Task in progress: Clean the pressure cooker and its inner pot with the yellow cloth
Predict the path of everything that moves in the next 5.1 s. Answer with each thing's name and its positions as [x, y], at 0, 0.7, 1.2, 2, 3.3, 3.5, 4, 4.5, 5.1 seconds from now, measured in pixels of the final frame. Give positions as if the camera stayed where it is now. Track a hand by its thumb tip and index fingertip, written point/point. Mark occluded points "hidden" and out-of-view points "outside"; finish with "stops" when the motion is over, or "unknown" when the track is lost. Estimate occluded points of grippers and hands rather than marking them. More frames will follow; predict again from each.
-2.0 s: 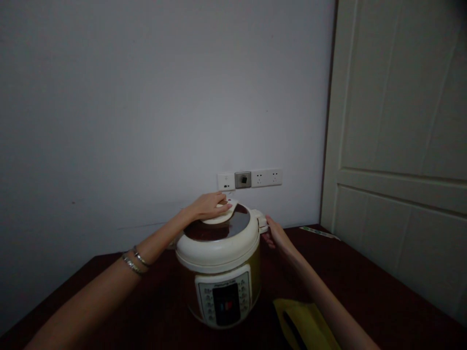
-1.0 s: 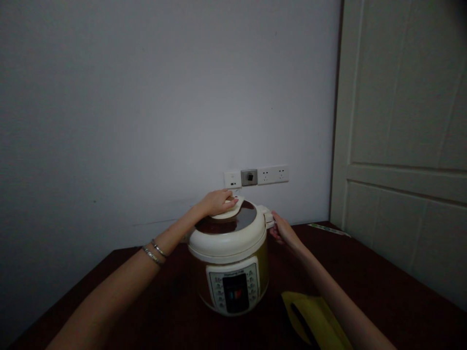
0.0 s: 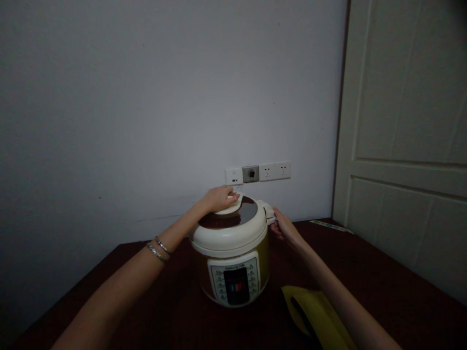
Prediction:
yellow cloth: [316, 317] [316, 317] [316, 317] [316, 317] [325, 330] [323, 341] outside [287, 321] [287, 321]
left hand: [239, 195]/[232, 198] [240, 194]/[231, 196] [240, 193]/[229, 196] [240, 193]/[229, 194] [239, 193]/[230, 182] [214, 185]/[215, 185] [176, 221]/[179, 221] [181, 217]/[184, 232] [192, 216]/[189, 225]

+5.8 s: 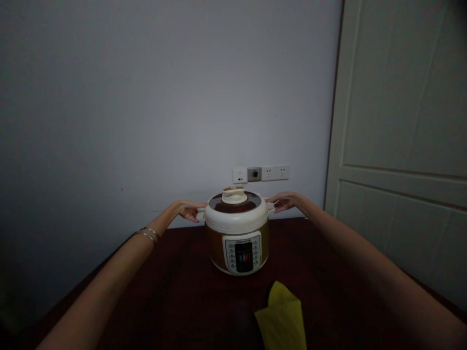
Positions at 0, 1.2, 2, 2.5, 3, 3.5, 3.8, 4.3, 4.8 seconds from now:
gold and white pressure cooker: [237, 246] [238, 247] [263, 249] [268, 254] stops
white and brown cooker lid: [236, 209] [236, 210] [266, 213] [276, 218] [267, 217] stops
left hand: [209, 206]/[207, 212] [211, 203]/[212, 214] [232, 207]/[235, 218] [236, 210]/[240, 217] [239, 209]/[246, 218] [222, 205]/[225, 211] [205, 212]/[206, 210] [193, 236]/[193, 233] [193, 236]/[193, 234]
right hand: [267, 202]/[267, 204] [266, 202]/[267, 205] [296, 205]/[298, 208] [300, 211]/[302, 213] unknown

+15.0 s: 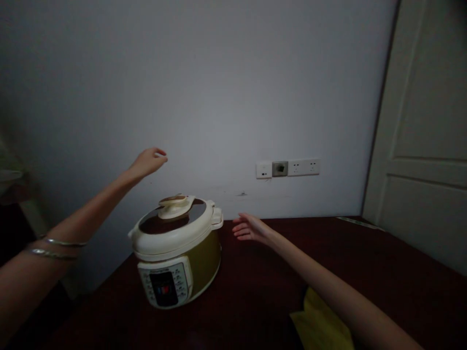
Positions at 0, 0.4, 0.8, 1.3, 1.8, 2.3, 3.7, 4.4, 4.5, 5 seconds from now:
yellow cloth: [321, 325] [321, 325] [321, 325] [321, 325] [321, 325] [320, 337] [307, 312] [292, 326] [292, 328] [300, 343]
left hand: [168, 159]/[166, 158] [266, 215]/[263, 207] [268, 259]/[258, 250] [269, 263]/[258, 253] [269, 264]/[258, 253] [271, 267]/[266, 258] [294, 305]/[287, 301] [281, 321]/[273, 308] [279, 321]/[267, 311] [289, 327]/[273, 315]
right hand: [239, 215]/[234, 223] [287, 242]/[286, 244] [315, 272]/[311, 275] [315, 273]/[312, 278] [314, 280]/[311, 284] [318, 322]/[316, 312] [302, 289]/[305, 293] [300, 336]/[290, 326] [298, 348]/[287, 334] outside/[292, 343]

